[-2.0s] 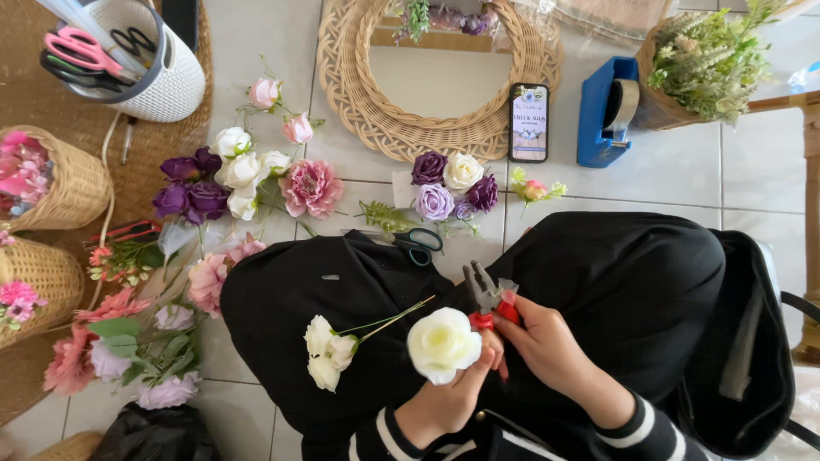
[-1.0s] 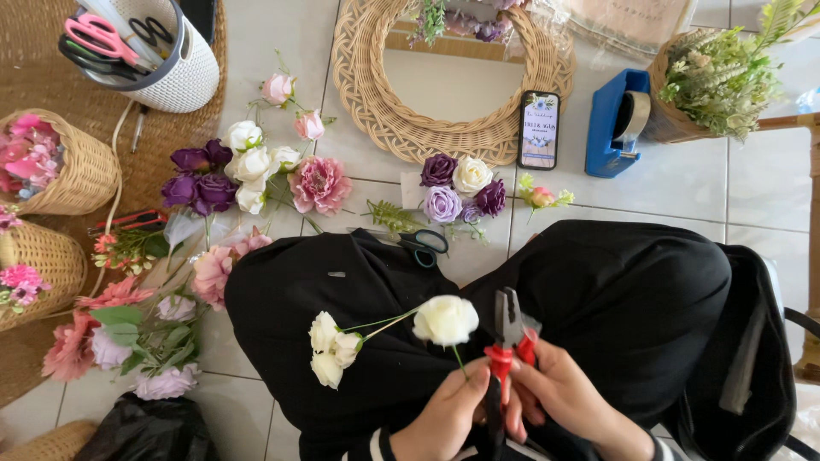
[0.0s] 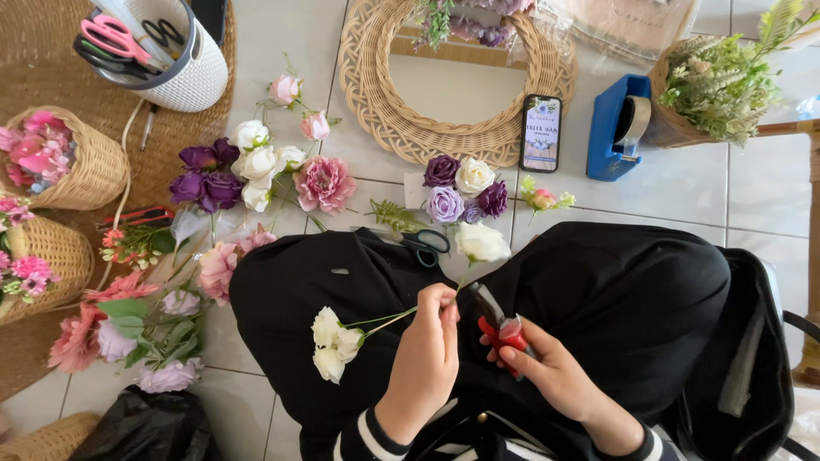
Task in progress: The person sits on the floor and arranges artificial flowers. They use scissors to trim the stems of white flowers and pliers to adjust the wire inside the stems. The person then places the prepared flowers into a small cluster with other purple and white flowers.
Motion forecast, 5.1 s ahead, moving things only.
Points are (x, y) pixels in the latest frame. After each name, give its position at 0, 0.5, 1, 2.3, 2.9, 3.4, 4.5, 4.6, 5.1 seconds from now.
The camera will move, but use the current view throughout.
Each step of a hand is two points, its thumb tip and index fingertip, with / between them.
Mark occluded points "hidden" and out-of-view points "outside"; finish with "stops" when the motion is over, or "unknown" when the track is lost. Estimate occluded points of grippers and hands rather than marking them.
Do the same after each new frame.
single white artificial rose: (482, 243) (521, 261) (536, 276) (539, 265) (542, 272) (541, 263) (468, 316) (468, 314) (522, 251)
red-handled pliers: (501, 332) (502, 331) (503, 334) (508, 323) (501, 326) (495, 310) (440, 322) (441, 321) (477, 301)
left hand: (451, 312)/(453, 300) (474, 320)/(475, 318) (477, 324)/(479, 323) (468, 323)/(481, 311) (465, 321)/(482, 313) (514, 356)/(479, 314) (456, 319)/(447, 304) (458, 316)/(452, 306) (438, 278)/(448, 271)
right hand: (502, 348)/(486, 326) (495, 351)/(487, 329) (488, 355)/(490, 342) (491, 346)/(492, 333) (491, 348)/(491, 336) (486, 331)/(495, 323) (454, 354)/(471, 349) (453, 351)/(472, 349) (477, 356)/(497, 346)

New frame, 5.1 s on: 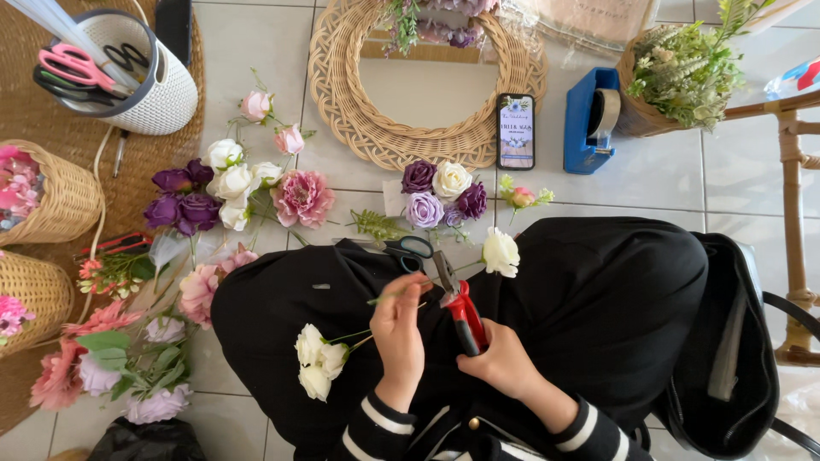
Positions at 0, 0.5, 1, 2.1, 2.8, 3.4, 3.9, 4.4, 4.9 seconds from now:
single white artificial rose: (500, 252) (454, 263) (380, 253) (418, 187) (433, 189) (440, 198) (398, 190) (383, 172) (356, 190)
red-handled pliers: (459, 305) (456, 311) (451, 342) stops
left hand: (413, 287)/(423, 279) (437, 280)/(422, 250) (394, 267)/(392, 266) (433, 196)/(410, 179) (436, 198)/(434, 178) (440, 207)/(436, 197) (405, 205)/(395, 195) (375, 188)/(380, 181) (363, 189)/(352, 190)
right hand: (461, 361)/(480, 349) (474, 358)/(498, 352) (496, 379)/(504, 363) (444, 214)/(446, 202) (443, 217)/(440, 218) (444, 224)/(440, 228) (441, 219)/(444, 210) (474, 202)/(481, 182) (458, 240)/(465, 235)

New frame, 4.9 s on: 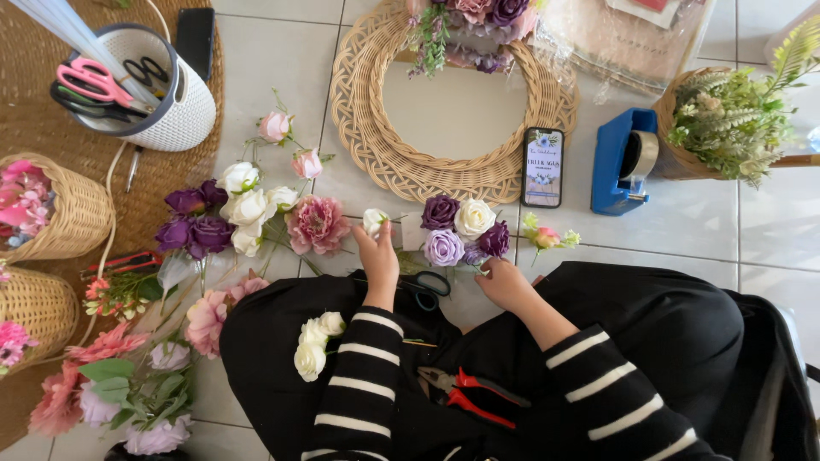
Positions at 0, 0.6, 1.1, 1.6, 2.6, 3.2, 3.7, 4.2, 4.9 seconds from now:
single white artificial rose: (374, 223) (408, 210) (388, 211) (351, 306) (467, 425) (467, 443) (420, 363) (424, 368) (452, 380)
red-handled pliers: (461, 391) (461, 391) (460, 384) (484, 367) (521, 380) (535, 365) (518, 385) (502, 394) (504, 385)
left hand: (382, 223)/(370, 222) (407, 225)/(403, 208) (396, 225)/(386, 210) (373, 319)/(344, 303) (504, 423)/(490, 424) (485, 411)/(504, 410) (431, 371)/(427, 347) (446, 373)/(428, 349) (467, 387)/(458, 361)
right hand: (476, 278)/(483, 272) (475, 280)/(490, 280) (463, 418)/(475, 364) (520, 396)/(490, 364) (504, 396)/(503, 391) (534, 385)/(517, 373) (505, 410)/(500, 369) (489, 433)/(480, 383) (487, 417)/(485, 382)

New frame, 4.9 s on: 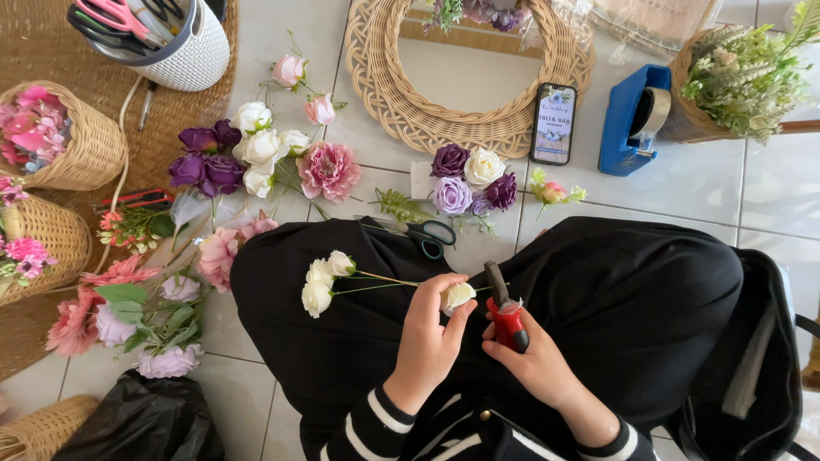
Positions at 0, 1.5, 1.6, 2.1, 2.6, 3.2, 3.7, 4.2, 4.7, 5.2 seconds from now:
single white artificial rose: (457, 297) (394, 291) (395, 289) (397, 291) (417, 299) (338, 216) (440, 182) (469, 169) (475, 158) (432, 161)
red-handled pliers: (505, 315) (450, 314) (449, 313) (454, 309) (463, 304) (473, 345) (462, 347) stops
left hand: (471, 303)/(464, 279) (478, 302)/(475, 321) (479, 301)/(476, 321) (474, 321)/(475, 295) (447, 291)/(422, 270) (326, 214)/(338, 214) (454, 200)/(435, 168) (420, 193)/(409, 147) (435, 202)/(427, 161) (436, 207)/(424, 165)
right hand: (487, 344)/(486, 315) (461, 353)/(461, 315) (460, 351)/(462, 313) (459, 355)/(473, 289) (460, 361)/(485, 350) (527, 373)/(529, 354) (477, 236)/(486, 192) (478, 163)/(467, 157) (471, 171)/(475, 148) (437, 167)/(436, 150)

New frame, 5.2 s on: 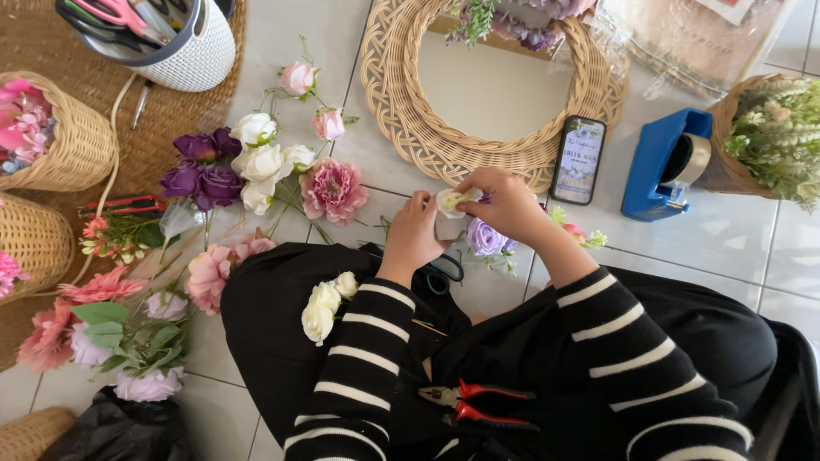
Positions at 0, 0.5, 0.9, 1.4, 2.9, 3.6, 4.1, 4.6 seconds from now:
single white artificial rose: (451, 202) (450, 213) (451, 214) (449, 225) (456, 341) (354, 318) (349, 333) (307, 321)
purple and white rose cluster on foam block: (483, 225) (494, 219) (493, 218) (491, 217) (536, 268) (530, 248) (554, 253) (636, 196)
left hand: (450, 245)/(440, 198) (451, 245)/(442, 199) (449, 245)/(440, 201) (447, 242)/(442, 202) (488, 353)/(469, 305) (374, 341)/(386, 307) (336, 348)/(363, 297) (292, 334)/(307, 290)
right hand: (456, 209)/(457, 191) (461, 222)/(466, 212) (462, 221)/(467, 216) (463, 226)/(465, 228) (580, 203)/(546, 195) (614, 234)/(570, 228) (628, 195)/(576, 196) (593, 223)/(593, 228)

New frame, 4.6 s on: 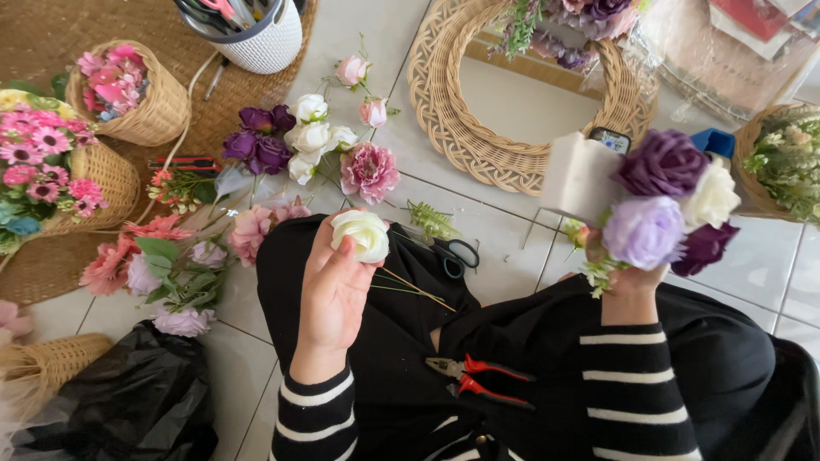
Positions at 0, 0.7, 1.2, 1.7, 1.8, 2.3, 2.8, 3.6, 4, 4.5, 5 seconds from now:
single white artificial rose: (360, 236) (346, 206) (347, 208) (344, 207) (344, 208) (423, 253) (483, 267) (488, 279) (492, 269) (410, 249) (405, 272)
purple and white rose cluster on foam block: (660, 201) (514, 200) stops
short green wire stem: hidden hidden hidden hidden hidden (483, 283) (543, 285) (548, 308) (580, 296) (655, 249) (581, 266)
left hand: (348, 239)/(361, 213) (329, 200)/(352, 198) (330, 198)/(362, 197) (328, 199)/(360, 198) (327, 200)/(360, 199) (408, 232)/(447, 253) (468, 243)/(514, 273) (505, 281)/(514, 293) (497, 270)/(523, 272) (383, 244)/(405, 219) (408, 264)/(399, 251)
right hand: (616, 225)/(616, 227) (579, 199)/(568, 200) (485, 275)/(494, 269) (491, 282)/(501, 276) (498, 283)/(507, 276) (506, 286)/(502, 278) (567, 298)/(571, 289) (570, 323)/(579, 314) (597, 302)/(598, 300) (641, 254)/(636, 251) (603, 265)/(607, 262)

